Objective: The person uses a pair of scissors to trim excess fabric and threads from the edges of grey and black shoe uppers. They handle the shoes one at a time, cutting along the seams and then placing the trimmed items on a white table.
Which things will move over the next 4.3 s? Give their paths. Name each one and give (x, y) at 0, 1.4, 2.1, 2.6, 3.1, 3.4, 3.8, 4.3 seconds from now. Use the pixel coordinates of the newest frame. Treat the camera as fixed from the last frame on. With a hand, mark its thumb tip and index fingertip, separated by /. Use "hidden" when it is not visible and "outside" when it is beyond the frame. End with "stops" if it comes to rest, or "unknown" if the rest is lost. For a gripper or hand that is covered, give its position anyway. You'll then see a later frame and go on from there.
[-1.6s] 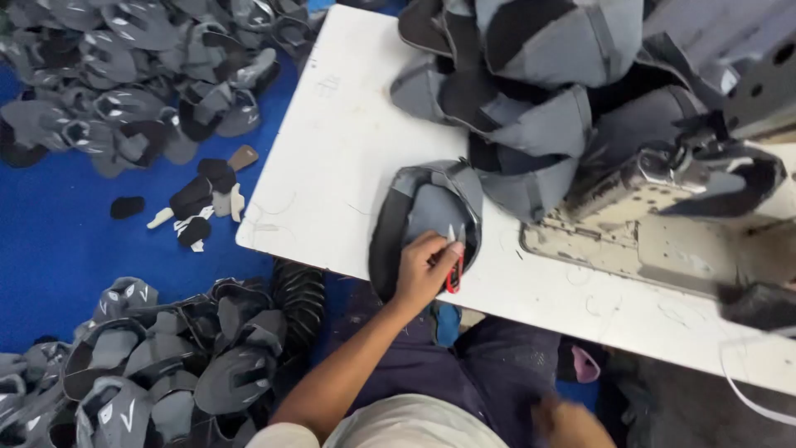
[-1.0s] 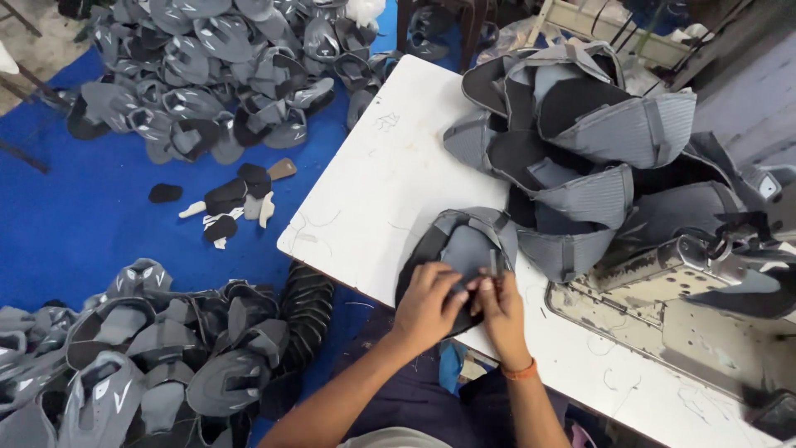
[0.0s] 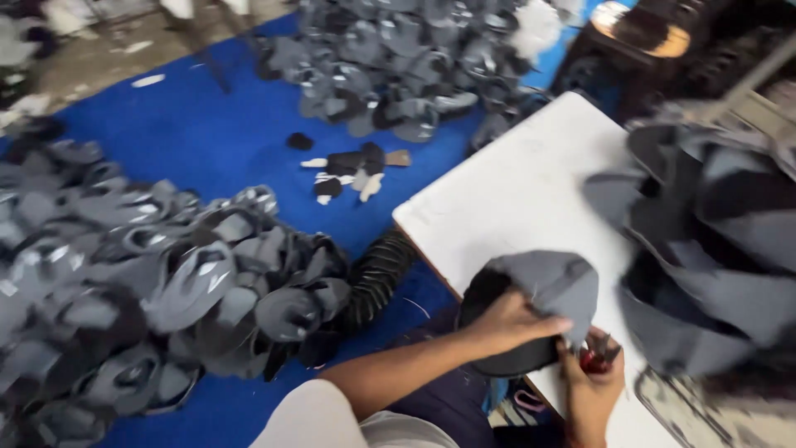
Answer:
red-handled thread snips: (597, 355) (615, 342) (607, 356) (604, 358) (634, 363) (575, 349) (578, 349) (595, 345)
grey and black shoe upper: (529, 309) (573, 294) (556, 299) (552, 301) (537, 298) (515, 282) stops
left hand: (562, 326)/(553, 301) (497, 301)/(517, 278) (472, 272)/(479, 273) (488, 255)/(487, 238) (514, 312)/(520, 315) (465, 308)/(488, 308) (503, 296)/(508, 289) (483, 300)/(495, 308)
right hand: (563, 344)/(589, 329) (581, 344)/(578, 352) (570, 341)/(578, 333) (571, 343)/(578, 330) (616, 346)/(600, 341) (545, 333)/(561, 329) (558, 331)/(567, 332) (565, 328)/(572, 328)

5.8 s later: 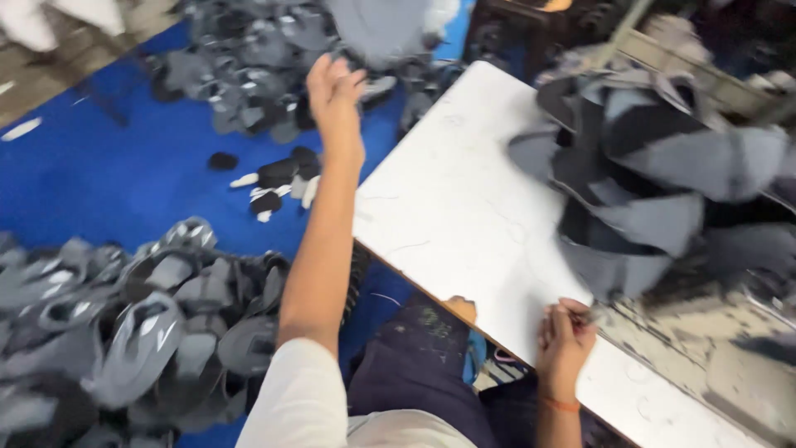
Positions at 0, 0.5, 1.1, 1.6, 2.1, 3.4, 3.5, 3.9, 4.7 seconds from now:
red-handled thread snips: (583, 317) (575, 314) (575, 317) (595, 325) (604, 340) (569, 319) (549, 331) (514, 316) (558, 322)
grey and black shoe upper: (535, 154) (535, 154) (566, 143) (525, 178) (485, 278) (509, 275) (516, 275) (494, 276) (566, 247)
grey and black shoe upper: (609, 261) (609, 261) (609, 261) (613, 263) (630, 286) (654, 269) stops
grey and black shoe upper: (690, 149) (690, 149) (690, 149) (697, 152) (427, 154) (447, 148) (459, 150) (465, 161) (447, 155)
grey and black shoe upper: hidden hidden hidden hidden (405, 216) (399, 248) stops
grey and black shoe upper: hidden hidden hidden hidden (555, 163) (572, 140) stops
grey and black shoe upper: hidden hidden hidden hidden (693, 123) (662, 117) stops
grey and black shoe upper: (726, 251) (726, 251) (726, 251) (726, 251) (679, 213) (696, 203) stops
left hand: (353, 77)/(351, 67) (546, 189)/(565, 170) (545, 192)/(574, 170) (516, 225)/(512, 226) (458, 334)/(459, 326) (427, 189)/(396, 145) (427, 189)/(407, 149) (429, 208)/(425, 162) (497, 287)/(507, 253)
right hand: (559, 308)/(565, 305) (551, 307)/(547, 300) (553, 309)/(546, 302) (571, 315)/(568, 307) (588, 327)/(589, 318) (553, 310)/(559, 302) (534, 313)/(551, 298) (505, 315)/(515, 297) (616, 306)/(605, 316)

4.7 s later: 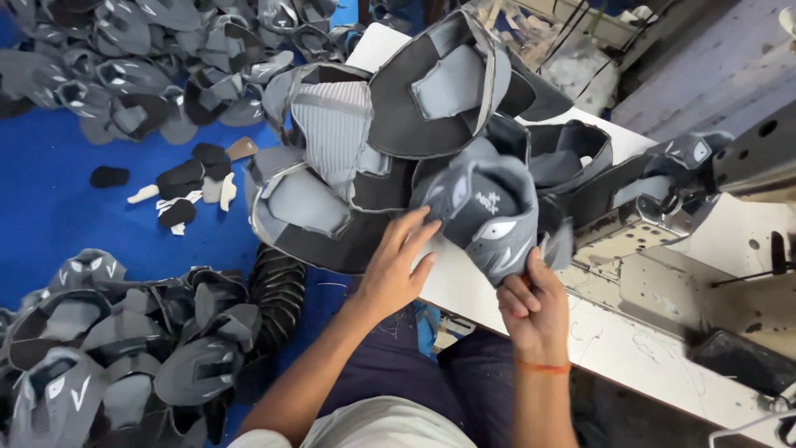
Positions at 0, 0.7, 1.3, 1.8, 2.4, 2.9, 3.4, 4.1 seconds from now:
red-handled thread snips: (497, 278) (531, 274) (535, 275) (530, 294) (600, 302) (551, 295) hidden hidden
grey and black shoe upper: (483, 212) (482, 215) (489, 218) (442, 157) (481, 145) (478, 167) (489, 169) (495, 170)
grey and black shoe upper: (555, 236) (555, 236) (555, 236) (504, 249) (518, 286) (502, 292) (527, 250) (527, 250)
left hand: (434, 259)/(437, 224) (444, 234)/(440, 200) (480, 283)/(465, 237) (455, 210)/(447, 188) (481, 202)/(472, 163) (478, 226)/(470, 204) (459, 225)/(460, 220) (457, 213)/(453, 204)
right hand: (543, 251)/(535, 263) (511, 275)/(533, 275) (524, 267)/(542, 257) (513, 286)/(527, 275) (564, 306)/(564, 300) (529, 301)/(534, 299) (489, 248)/(502, 233) (490, 234)/(506, 234)

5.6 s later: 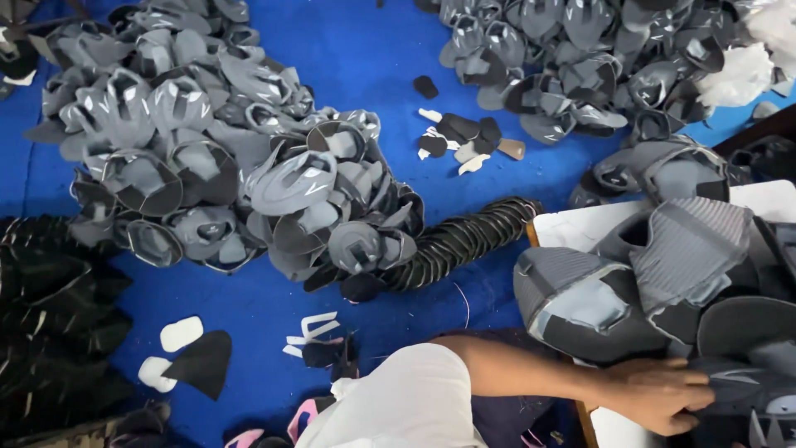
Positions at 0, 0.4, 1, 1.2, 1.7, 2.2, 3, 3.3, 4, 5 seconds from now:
red-handled thread snips: hidden hidden (728, 438) (727, 439) (716, 430) outside outside outside outside outside
grey and black shoe upper: (746, 398) (775, 426) outside outside outside outside outside outside outside outside
grey and black shoe upper: (690, 261) (690, 261) (690, 261) (690, 261) (690, 261) (690, 261) (690, 261) (690, 261) (581, 228) outside
grey and black shoe upper: (585, 305) (585, 305) (585, 305) (585, 305) (585, 305) (585, 305) (585, 305) (585, 305) (585, 305) outside
grey and black shoe upper: hidden hidden hidden hidden hidden hidden (626, 333) (626, 333) (626, 333) (697, 375)
left hand: (689, 425)/(693, 409) (689, 435)/(690, 413) (693, 421)/(691, 398) (693, 420)/(691, 398) (693, 422)/(687, 402) (700, 417)/(707, 357) outside outside (538, 243)/(514, 192) outside

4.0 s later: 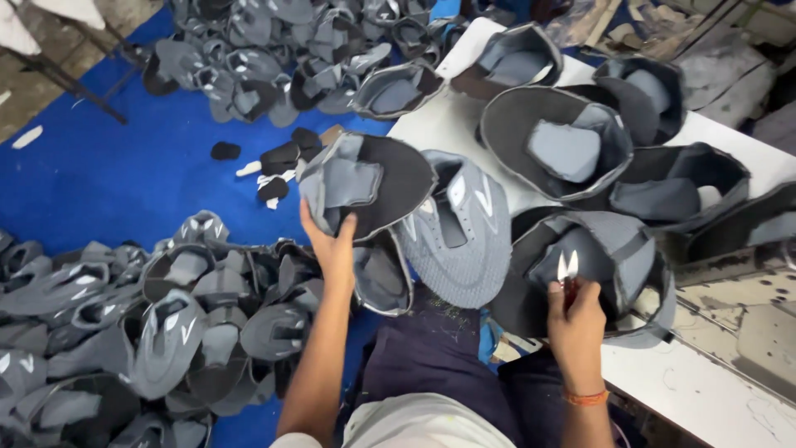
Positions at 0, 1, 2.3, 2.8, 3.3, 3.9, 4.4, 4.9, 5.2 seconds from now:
red-handled thread snips: (567, 276) (576, 284) (576, 288) (591, 304) (605, 345) (571, 327) (561, 327) stops
grey and black shoe upper: (575, 274) (564, 280) (574, 287) (595, 278) (591, 284) (583, 286) stops
grey and black shoe upper: (366, 184) (667, 43) (488, 91) stops
grey and black shoe upper: (381, 274) (571, 132) (444, 147) (451, 161) stops
grey and black shoe upper: (456, 230) (516, 213) (486, 227) stops
left hand: (355, 219)/(309, 197) (577, 43)/outside (462, 203)/(489, 169) (538, 308)/(553, 285) (571, 327)/(581, 312) (535, 308)/(545, 294) (534, 304)/(544, 300) (544, 302)/(540, 297) (542, 306)/(540, 299)
right hand: (555, 284)/(573, 285) (566, 289)/(580, 289) (563, 294)/(580, 297) (574, 310)/(591, 307) (585, 346)/(617, 345) (558, 334)/(584, 334) (553, 334)/(579, 342) (552, 341)/(575, 346) (556, 339)/(572, 349)

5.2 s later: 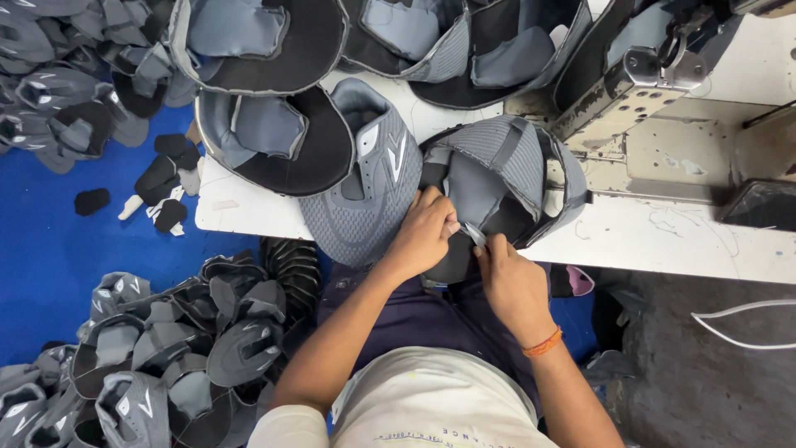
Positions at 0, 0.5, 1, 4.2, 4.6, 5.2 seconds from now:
grey and black shoe upper: (480, 193) (480, 192) (480, 196) (486, 228) (516, 212) (486, 267)
left hand: (454, 226)/(448, 221) (437, 229)/(443, 211) (449, 229)/(445, 220) (387, 239)/(387, 219) (366, 219)/(372, 219) (428, 301)/(434, 257)
right hand: (478, 251)/(495, 252) (470, 241)/(493, 236) (471, 248)/(489, 233) unknown

